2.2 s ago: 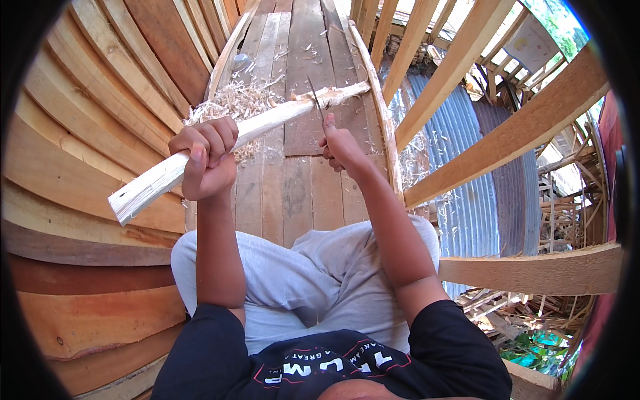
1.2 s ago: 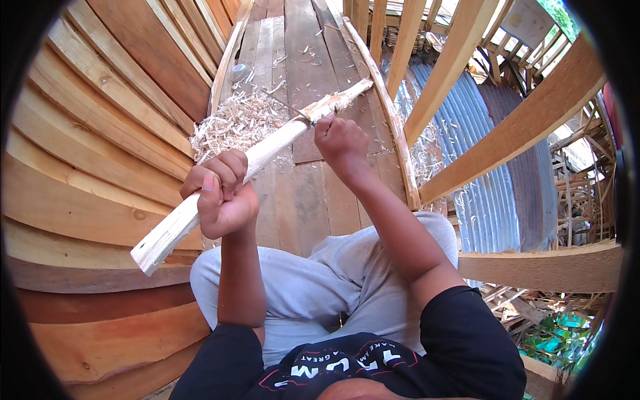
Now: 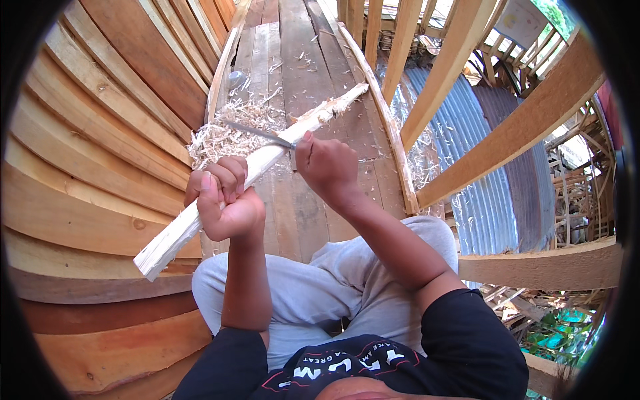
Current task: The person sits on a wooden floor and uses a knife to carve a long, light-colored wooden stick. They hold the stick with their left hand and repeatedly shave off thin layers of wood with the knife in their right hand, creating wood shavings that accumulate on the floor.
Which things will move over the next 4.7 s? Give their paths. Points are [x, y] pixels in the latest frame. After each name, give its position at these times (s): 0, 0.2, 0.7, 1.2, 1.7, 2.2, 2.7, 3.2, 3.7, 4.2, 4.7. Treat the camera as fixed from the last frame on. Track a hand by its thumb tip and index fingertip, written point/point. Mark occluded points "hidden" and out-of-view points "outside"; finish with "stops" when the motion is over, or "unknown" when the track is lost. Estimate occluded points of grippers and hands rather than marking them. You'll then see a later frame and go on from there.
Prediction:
carving knife: [277, 140] [319, 115] [322, 116] [318, 112] [315, 111] [318, 116] [329, 116] [339, 106] [316, 105] [318, 111] [278, 129]
left hand: [207, 178]/[216, 197] [219, 181]/[225, 198] [211, 170]/[217, 194] [215, 174]/[219, 194] [208, 169]/[213, 193] [199, 173]/[205, 194] [247, 214]/[231, 210] [184, 323]/[174, 251] [140, 261]/[198, 243] [155, 217]/[201, 222] [166, 228]/[207, 232]
right hand: [308, 136]/[315, 161] [338, 120]/[340, 143] [340, 115]/[341, 134] [327, 117]/[331, 144] [327, 120]/[334, 134] [330, 121]/[338, 130] [319, 114]/[321, 148] [320, 103]/[316, 126] [324, 99]/[325, 129] [336, 114]/[334, 135] [302, 133]/[307, 152]

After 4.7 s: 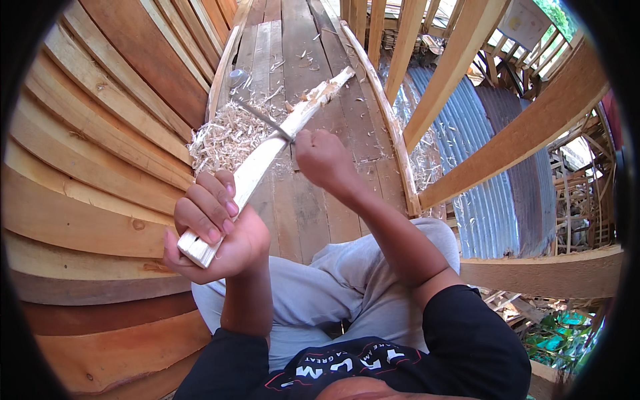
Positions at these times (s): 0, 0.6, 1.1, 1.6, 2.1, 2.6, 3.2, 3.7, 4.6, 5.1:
long pale wooden stick: [266, 153] [282, 152] [251, 137] [259, 144] [271, 140] [262, 146] [262, 148] [276, 142] [270, 138] [272, 147]
carving knife: [278, 129] [330, 113] [269, 118] [275, 133] [299, 120] [288, 121] [301, 119] [328, 106] [282, 119] [275, 123]
left hand: [165, 230]/[206, 235] [172, 245]/[221, 250] [143, 203]/[186, 214] [161, 203]/[204, 239] [186, 190]/[223, 230] [179, 201]/[216, 242] [169, 225]/[217, 265] [173, 234]/[222, 271] [181, 213]/[218, 243] [193, 223]/[233, 247]
right hand: [303, 133]/[307, 152] [335, 122]/[332, 140] [286, 130]/[303, 155] [298, 130]/[303, 159] [320, 118]/[320, 141] [312, 121]/[317, 144] [321, 112]/[323, 135] [345, 110]/[342, 131] [314, 118]/[315, 140] [306, 120]/[315, 148]

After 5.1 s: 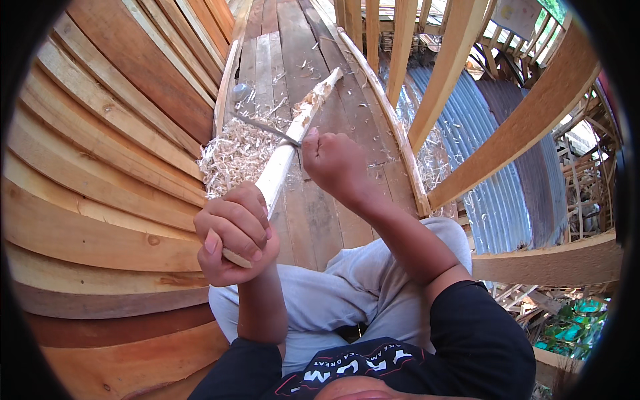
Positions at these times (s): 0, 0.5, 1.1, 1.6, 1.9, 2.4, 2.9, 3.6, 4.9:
long pale wooden stick: [281, 161] [281, 162] [270, 169] [267, 160] [274, 165] [272, 165] [284, 158] [280, 164] [312, 168]
carving knife: [282, 136] [318, 120] [276, 143] [316, 109] [324, 110] [283, 152] [330, 125] [302, 138] [342, 114]
left hand: [210, 237]/[248, 258] [185, 264]/[232, 284] [168, 286]/[217, 298] [116, 308]/[152, 297] [185, 285]/[192, 236] [200, 198]/[209, 219] [207, 196]/[219, 217] [232, 199]/[233, 217] [276, 207]/[269, 221]
right hand: [312, 131]/[323, 157] [340, 120]/[340, 139] [302, 130]/[308, 161] [298, 123]/[304, 150] [303, 124]/[315, 145] [310, 141]/[314, 167] [347, 126]/[347, 144] [325, 138]/[328, 159] [347, 127]/[346, 132]

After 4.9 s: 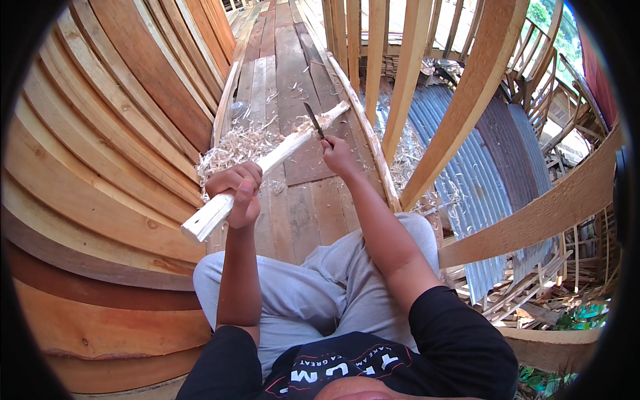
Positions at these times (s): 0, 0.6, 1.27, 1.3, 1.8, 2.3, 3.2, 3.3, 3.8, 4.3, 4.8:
long pale wooden stick: [277, 155] [281, 156] [284, 157] [284, 157] [270, 155] [260, 152] [253, 150] [253, 151] [249, 151] [255, 156] [254, 155]
carving knife: [318, 128] [315, 129] [324, 132] [324, 132] [318, 123] [308, 123] [313, 120] [312, 123] [320, 122] [325, 104] [300, 102]
left hand: [249, 181]/[245, 196] [261, 187]/[255, 200] [272, 196]/[259, 205] [271, 195]/[257, 205] [245, 190]/[239, 202] [225, 185]/[222, 197] [227, 190]/[224, 199] [227, 191]/[225, 200] [217, 188]/[214, 198] [247, 196]/[237, 205] [244, 191]/[235, 200]
right hand: [323, 139]/[322, 144] [318, 130]/[325, 150] [326, 130]/[337, 147] [327, 130]/[338, 147] [320, 127]/[332, 152] [313, 126]/[319, 153] [316, 125]/[323, 149] [317, 126]/[324, 149] [325, 119]/[336, 142] [332, 95]/[325, 117] [311, 112]/[306, 115]

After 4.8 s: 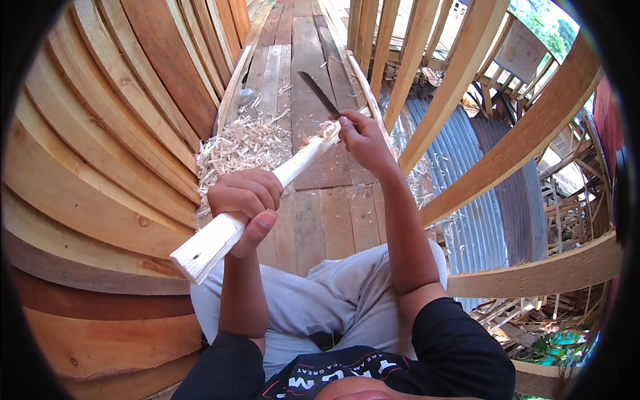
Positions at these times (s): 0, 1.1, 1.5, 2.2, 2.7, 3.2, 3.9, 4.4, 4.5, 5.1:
long pale wooden stick: [290, 170] [258, 167] [256, 162] stops
carving knife: [329, 105] [281, 203] [281, 205] [303, 161] [300, 180] [309, 173] [309, 181] [313, 190] [315, 207] [313, 172]
left hand: [277, 218]/[258, 222] [233, 197]/[227, 206] [226, 198]/[223, 207] [216, 186]/[214, 201] [214, 186]/[213, 198] stops
right hand: [341, 118]/[333, 120] [304, 210]/[287, 200] [306, 216]/[285, 198] [314, 179]/[306, 162] [307, 188]/[306, 182] [316, 184]/[314, 177] [321, 188]/[318, 180] [330, 193]/[323, 188] [331, 201]/[324, 195] [325, 179]/[322, 171]

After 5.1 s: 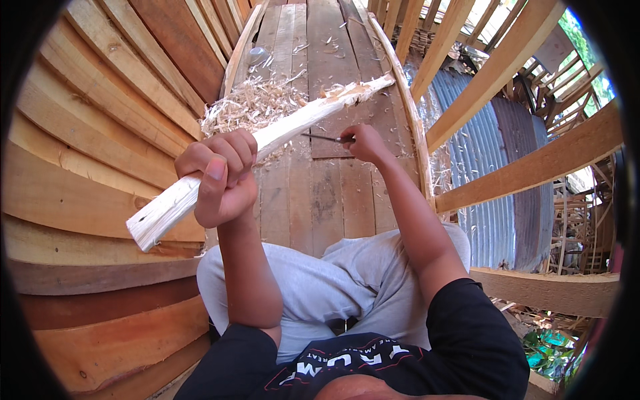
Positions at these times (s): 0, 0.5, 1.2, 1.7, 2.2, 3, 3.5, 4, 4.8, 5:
long pale wooden stick: [278, 133] [281, 131] [280, 131] [288, 130] [289, 128] [330, 144] [311, 133] [326, 134] [297, 144] [288, 144]
carving knife: [334, 139] [325, 179] [318, 199] [332, 134] [400, 143] [347, 116] [339, 120] [339, 114] [346, 125] [348, 127]
left hand: [218, 166]/[219, 181] [215, 166]/[217, 179] [213, 166]/[214, 179] [215, 165]/[214, 182] [207, 152]/[212, 169] [263, 199]/[250, 210] [226, 187]/[223, 195] [258, 184]/[245, 192] [254, 158]/[247, 176] [248, 144]/[245, 165]
right hand: [347, 147]/[344, 138] [340, 173]/[335, 166] [336, 181]/[328, 177] [340, 148]/[340, 146] [415, 157]/[415, 155] [361, 134]/[365, 132] [356, 121]/[350, 153] [366, 117]/[357, 139] [361, 136]/[358, 154] [360, 136]/[360, 154]

